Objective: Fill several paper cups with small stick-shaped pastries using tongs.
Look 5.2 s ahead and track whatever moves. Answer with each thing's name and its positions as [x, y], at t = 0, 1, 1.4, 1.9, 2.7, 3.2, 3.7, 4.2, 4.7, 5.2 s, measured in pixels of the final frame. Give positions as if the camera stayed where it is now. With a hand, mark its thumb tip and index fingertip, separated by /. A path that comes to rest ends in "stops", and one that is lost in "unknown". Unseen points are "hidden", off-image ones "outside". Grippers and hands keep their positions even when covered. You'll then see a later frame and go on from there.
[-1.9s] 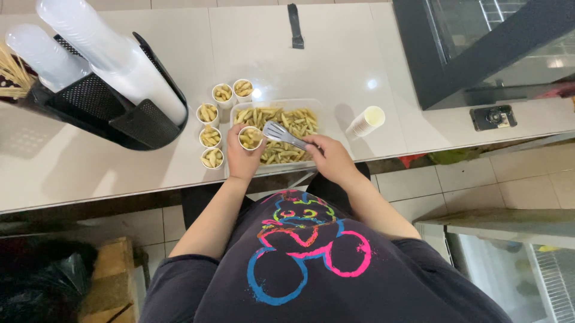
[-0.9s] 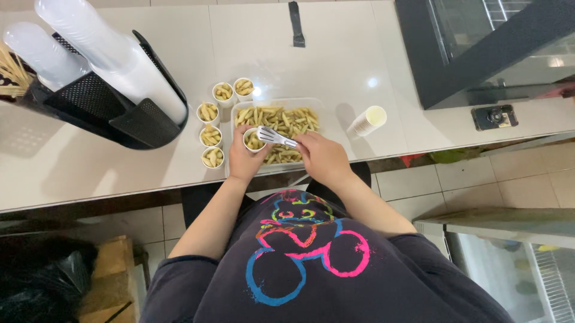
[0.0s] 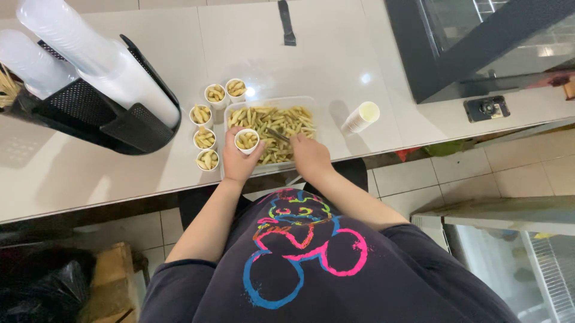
metal tongs: [281, 136] [314, 130] [309, 154] [274, 157] [280, 142] [298, 123] [275, 148] [310, 120] [308, 135] [302, 124]
right hand: [301, 149]/[296, 140] [328, 137]/[326, 130] [328, 149]/[319, 149] [287, 163]/[277, 153] [295, 151]/[291, 142] [312, 140]/[311, 130] [291, 157]/[287, 151] [322, 129]/[322, 124] [319, 145]/[319, 134] [318, 135]/[318, 128]

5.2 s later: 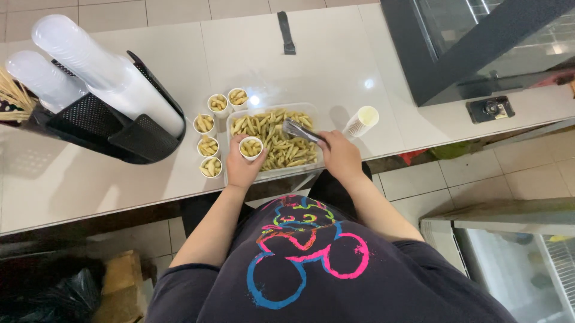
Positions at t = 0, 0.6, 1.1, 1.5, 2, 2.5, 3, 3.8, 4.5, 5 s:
metal tongs: [305, 133] [280, 142] [277, 148] [274, 152] [273, 153] [276, 153] [317, 133] [282, 157] [292, 161] [279, 154]
right hand: [321, 143]/[321, 136] [299, 152]/[295, 143] [296, 156]/[293, 147] [293, 160]/[289, 149] [292, 161]/[288, 154] [295, 160]/[292, 153] [326, 142]/[326, 137] [301, 164]/[295, 157] [300, 160]/[291, 156] [292, 163]/[285, 153]

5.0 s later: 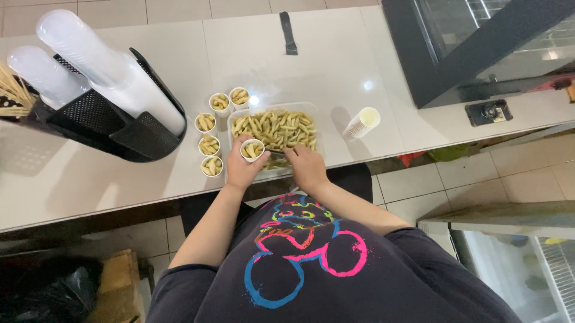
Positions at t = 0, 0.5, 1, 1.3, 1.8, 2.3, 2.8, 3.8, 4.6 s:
metal tongs: [279, 153] [311, 125] [305, 123] [293, 122] [292, 121] [285, 127] [279, 143] [280, 145] [291, 136]
right hand: [293, 162]/[285, 152] [322, 140]/[321, 131] [317, 137]/[319, 126] [305, 134]/[305, 124] [305, 133]/[308, 123] [303, 138]/[300, 128] [300, 151]/[295, 140] [297, 154]/[293, 146] [306, 155]/[306, 136]

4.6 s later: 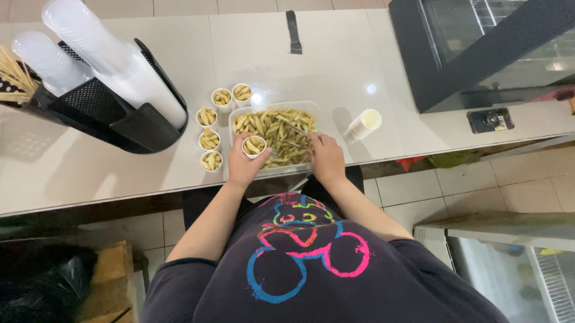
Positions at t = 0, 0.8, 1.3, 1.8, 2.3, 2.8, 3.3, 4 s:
white paper cup of pastries: [254, 146] [255, 142] [265, 116] [267, 81] [268, 71] [267, 81] stops
metal tongs: [295, 134] [295, 138] [295, 136] [296, 117] [298, 113] [295, 113] stops
left hand: [269, 150]/[253, 137] [271, 149]/[257, 132] [280, 122]/[265, 106] [280, 87]/[264, 68] [275, 80]/[269, 59] [264, 85]/[267, 79] [262, 82]/[270, 73] [267, 88]/[271, 72]
right hand: [308, 153]/[310, 134] [296, 154]/[302, 135] [296, 151]/[304, 133] [299, 132]/[305, 116] stops

